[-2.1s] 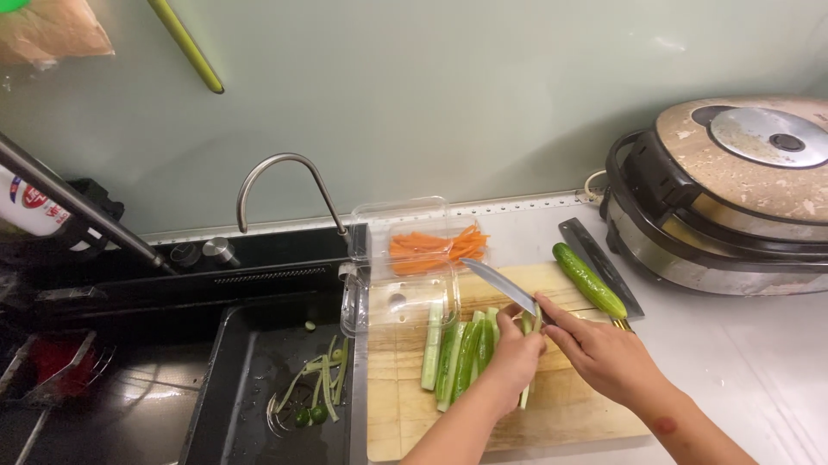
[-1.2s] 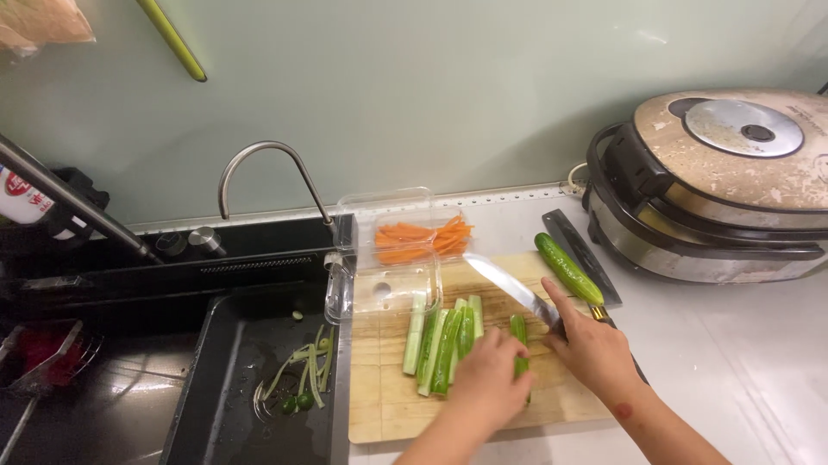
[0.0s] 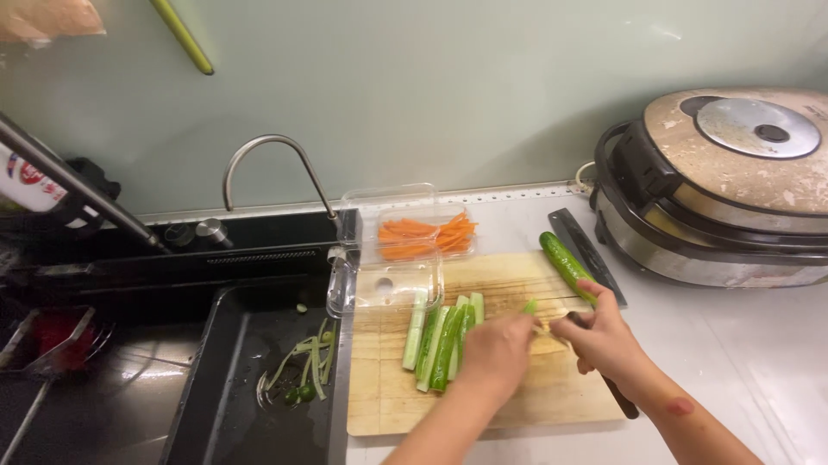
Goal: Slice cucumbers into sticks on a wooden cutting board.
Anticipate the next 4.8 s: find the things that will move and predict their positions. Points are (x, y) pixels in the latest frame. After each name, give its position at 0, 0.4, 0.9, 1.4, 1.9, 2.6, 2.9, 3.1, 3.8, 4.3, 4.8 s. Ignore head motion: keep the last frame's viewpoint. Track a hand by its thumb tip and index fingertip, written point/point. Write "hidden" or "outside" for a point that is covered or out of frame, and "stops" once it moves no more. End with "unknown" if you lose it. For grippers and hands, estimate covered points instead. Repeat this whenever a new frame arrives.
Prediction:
kitchen knife with dark handle: (569, 319) (531, 293) (537, 304) (536, 317) (536, 315) (540, 306) (537, 294) (552, 301) (545, 331) (544, 325) (593, 391)
long cucumber wedge: (525, 318) (520, 337) (531, 339) (538, 359) (538, 359) (532, 337) (528, 325) (521, 320) stops
thin pale cucumber core strip: (540, 328) (318, 322) (304, 390) stops
left hand: (534, 332)/(532, 330) (312, 330)/(311, 318) (387, 315)/(397, 299) (431, 260)/(442, 252) (435, 236)/(442, 234) (433, 249)/(432, 207) (502, 337)/(505, 315) (511, 330)/(508, 311) (507, 301)/(501, 302) stops
right hand: (550, 328)/(582, 289) (509, 320)/(558, 274) (527, 327)/(554, 282) (528, 336)/(555, 294) (527, 335)/(554, 292) (531, 331)/(559, 294) (524, 318)/(552, 272) (539, 311)/(555, 283) (546, 349)/(542, 313) (555, 333)/(540, 303) (606, 388)/(579, 352)

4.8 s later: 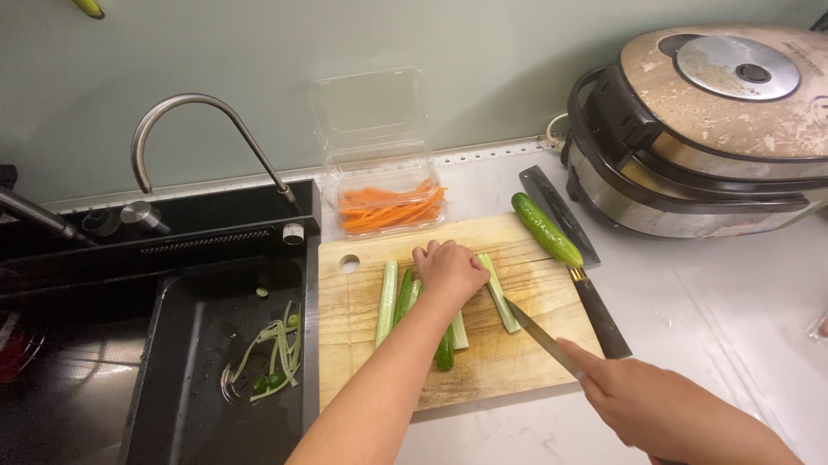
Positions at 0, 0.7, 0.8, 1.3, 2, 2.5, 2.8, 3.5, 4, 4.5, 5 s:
kitchen knife with dark handle: (578, 372) (540, 318) (537, 319) (531, 317) (549, 348) (607, 407) (577, 359) (538, 327) (540, 318) (529, 316) (512, 316)
long cucumber wedge: (459, 328) (459, 328) (459, 328) (459, 328) (459, 328) (459, 328) (459, 328) (455, 314) (465, 316) (482, 291) (477, 293)
left hand: (480, 274)/(476, 278) (480, 277)/(476, 278) (479, 278)/(475, 279) (478, 277)/(473, 279) (478, 276)/(474, 278) (472, 273)/(470, 280) (448, 279)/(458, 267) (458, 302)/(460, 279) (471, 288)/(462, 274) (467, 276)/(453, 287) (454, 278)/(444, 278)
right hand: (593, 369)/(561, 331) (550, 326)/(531, 286) (548, 325)/(527, 286) (536, 324)/(522, 284) (563, 353)/(536, 314) (728, 410)/(687, 371) (583, 369)/(568, 334) (541, 335)/(529, 300) (536, 323)/(529, 288) (526, 325)/(519, 291) (510, 325)/(505, 289)

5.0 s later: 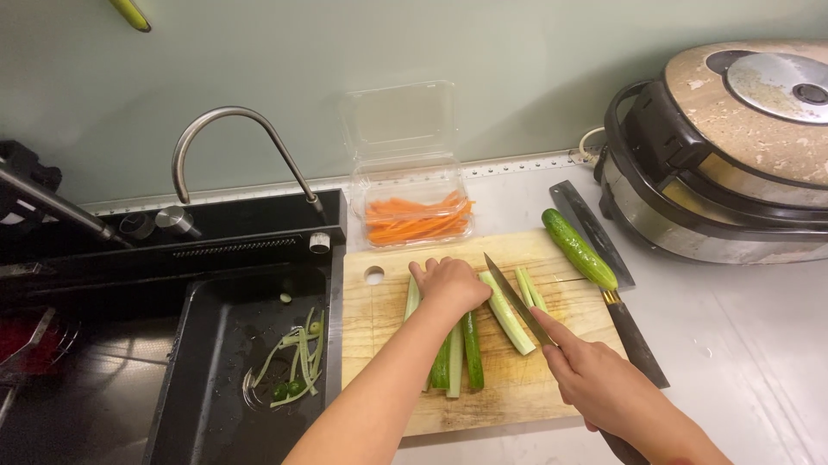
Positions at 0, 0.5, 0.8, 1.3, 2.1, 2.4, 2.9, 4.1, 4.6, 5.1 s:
kitchen knife with dark handle: (543, 338) (537, 337) (538, 331) (603, 397) (568, 344) (538, 337) (534, 336) (637, 439) (564, 349) (601, 328)
long cucumber wedge: (507, 314) (505, 316) (506, 315) (509, 315) (504, 315) (502, 316) (500, 315) (506, 323) (514, 326) (524, 324)
left hand: (480, 293)/(469, 293) (481, 291)/(461, 284) (488, 293)/(464, 286) (485, 290)/(466, 288) (488, 292)/(475, 292) (486, 294)/(473, 299) (487, 293)/(472, 299) (488, 298)/(472, 300) (496, 325)/(484, 301) (494, 297)/(520, 297)
right hand: (541, 348)/(535, 309) (540, 347)/(527, 307) (537, 329)/(522, 301) (616, 394)/(581, 359) (573, 359)/(554, 317) (540, 343)/(527, 308) (535, 345)/(523, 309) (623, 417)/(595, 371) (563, 361)/(550, 318) (604, 339)/(594, 300)

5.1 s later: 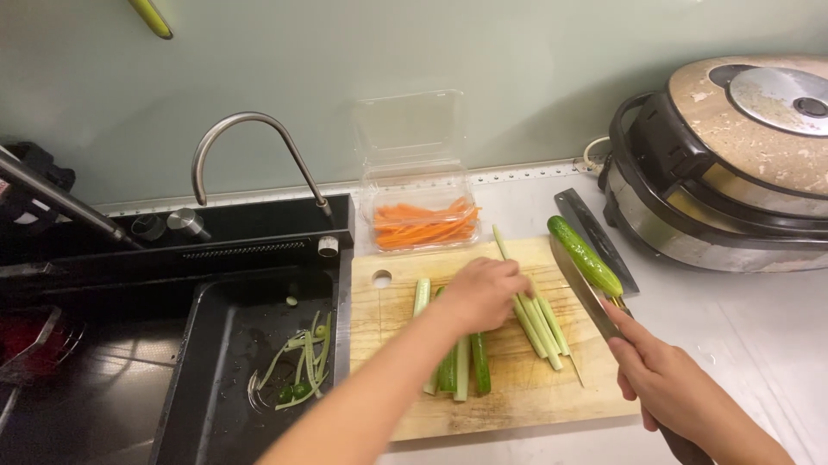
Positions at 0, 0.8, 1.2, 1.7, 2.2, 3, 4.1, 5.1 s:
kitchen knife with dark handle: (609, 331) (568, 352) (549, 347) (542, 353) (550, 351) (638, 438) (532, 343) (606, 431)
long cucumber wedge: (480, 354) (503, 329) (510, 331) (512, 329) (511, 330) (506, 325) stops
left hand: (502, 299)/(528, 300) (507, 324)/(485, 292) (483, 316)/(462, 275) (487, 308)/(464, 279) (487, 313)/(464, 280) (486, 307)/(477, 304) (486, 307)/(487, 318) (486, 305)/(486, 317)
right hand: (613, 341)/(602, 303) (566, 359)/(559, 328) (550, 361)/(543, 321) (548, 369)/(536, 333) (556, 357)/(541, 337) (685, 430)/(656, 409) (538, 351)/(525, 327) (675, 455)/(654, 427)

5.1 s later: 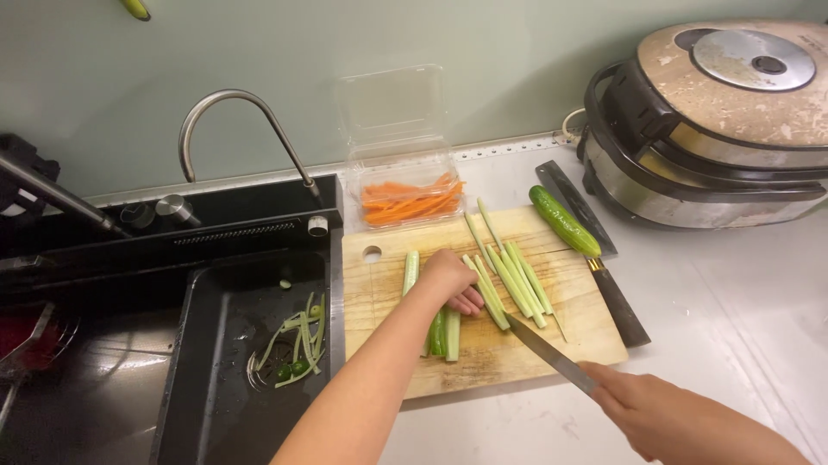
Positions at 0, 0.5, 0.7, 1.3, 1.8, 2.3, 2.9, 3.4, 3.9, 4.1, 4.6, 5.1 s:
kitchen knife with dark handle: (585, 384) (578, 343) (538, 320) (514, 307) (510, 305) (513, 310) (557, 364) (621, 380) (520, 302) (476, 288) (495, 276) (521, 311)
long cucumber wedge: (488, 292) (486, 294) (486, 294) (487, 293) (487, 294) (486, 294) (486, 292) (505, 283) (503, 277) (503, 277) hidden hidden
long cucumber wedge: (453, 331) (453, 331) (453, 331) (453, 331) (453, 331) (453, 331) (453, 331) (453, 331) (453, 319) (450, 309) (457, 302) (469, 296)
left hand: (472, 278)/(473, 289) (473, 281)/(473, 291) (473, 280)/(475, 289) (472, 279)/(476, 288) (470, 280)/(477, 289) (471, 280)/(475, 289) (473, 279)/(475, 287) (483, 268)/(488, 274) (459, 317)/(443, 266) (448, 302)/(437, 262) (442, 313)/(442, 270) (456, 277)/(447, 279)
right hand: (645, 398)/(628, 377) (586, 355)/(574, 336) (540, 331)/(533, 310) (519, 316)/(513, 298) (514, 313)/(510, 296) (518, 314)/(509, 296) (570, 382)/(565, 358) (637, 390)/(625, 384) (496, 323)/(512, 281) (450, 313)/(480, 262) (484, 297)/(501, 255) (514, 325)/(514, 295)

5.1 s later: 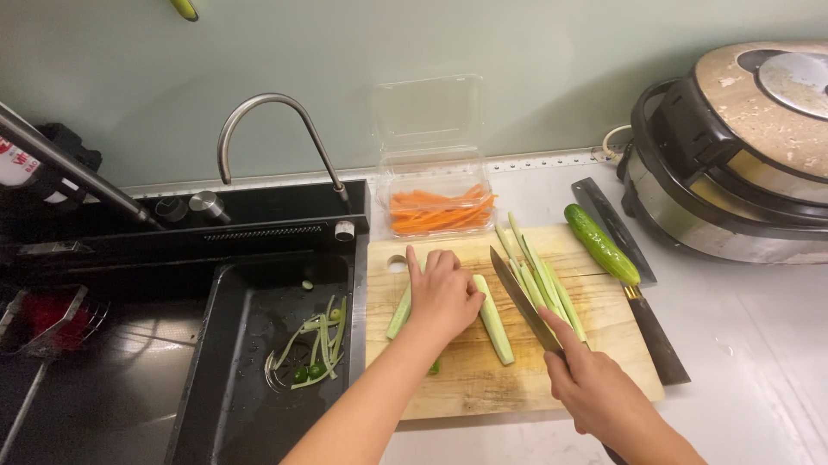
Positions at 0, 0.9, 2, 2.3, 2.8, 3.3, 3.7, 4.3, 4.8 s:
kitchen knife with dark handle: (549, 341) (516, 327) (573, 380) (530, 346) (516, 339) (522, 351) (552, 400) (646, 446) (585, 402)
long cucumber wedge: (493, 320) (494, 320) (495, 321) (493, 321) (491, 322) (491, 320) (493, 318) (505, 316) (522, 313)
left hand: (479, 297)/(469, 298) (478, 296)/(468, 297) (479, 300)/(470, 304) (476, 297)/(469, 299) (477, 300)/(468, 301) (472, 297)/(467, 299) (473, 295)/(463, 288) (478, 302)/(475, 305) (458, 281)/(460, 274)
right hand: (541, 356)/(541, 323) (524, 343)/(511, 301) (583, 398)/(559, 342) (530, 357)/(519, 309) (517, 354)/(511, 307) (533, 364)/(516, 313) (565, 414)/(537, 351) outside/(624, 397) (587, 414)/(570, 359)

